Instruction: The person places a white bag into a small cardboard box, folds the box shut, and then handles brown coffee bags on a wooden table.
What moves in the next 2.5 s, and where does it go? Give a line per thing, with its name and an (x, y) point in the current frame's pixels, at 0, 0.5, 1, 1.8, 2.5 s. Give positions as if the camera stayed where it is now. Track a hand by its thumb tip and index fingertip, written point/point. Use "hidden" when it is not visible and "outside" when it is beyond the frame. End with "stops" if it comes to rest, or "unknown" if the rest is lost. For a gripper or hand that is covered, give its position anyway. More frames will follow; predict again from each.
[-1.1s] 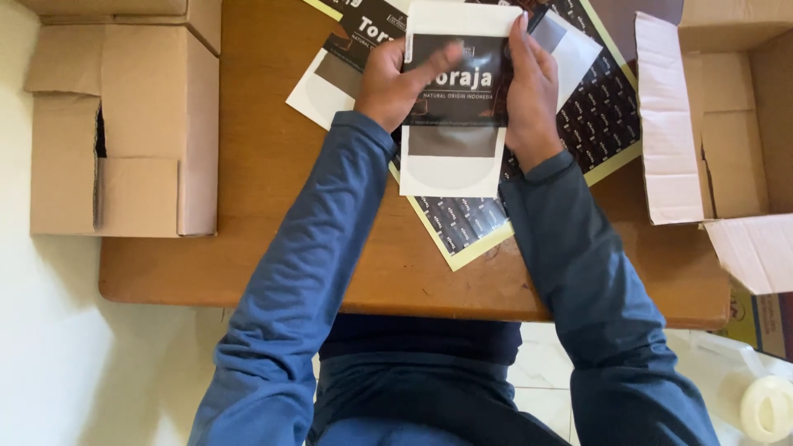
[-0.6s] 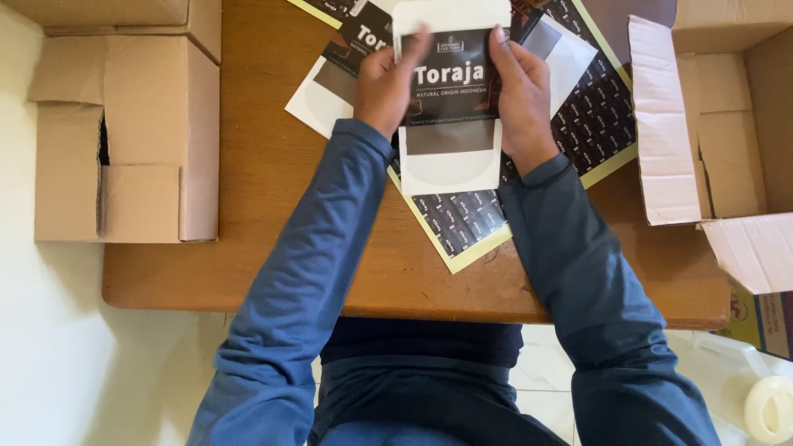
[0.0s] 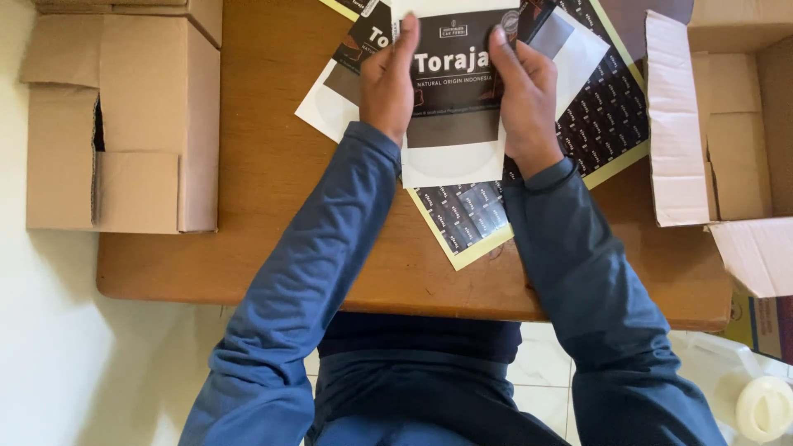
white Toraja coffee pouch with dark label: (454, 84) (466, 94) (468, 103) (463, 76) (461, 69)
left hand: (413, 20)/(417, 68) (460, 53)/(443, 78) (463, 58)/(460, 48) (456, 49)/(452, 43) (453, 49)/(445, 68)
right hand: (496, 37)/(477, 49) (483, 44)/(489, 54) (495, 45)/(496, 45) (511, 37)/(489, 45) (494, 44)/(480, 58)

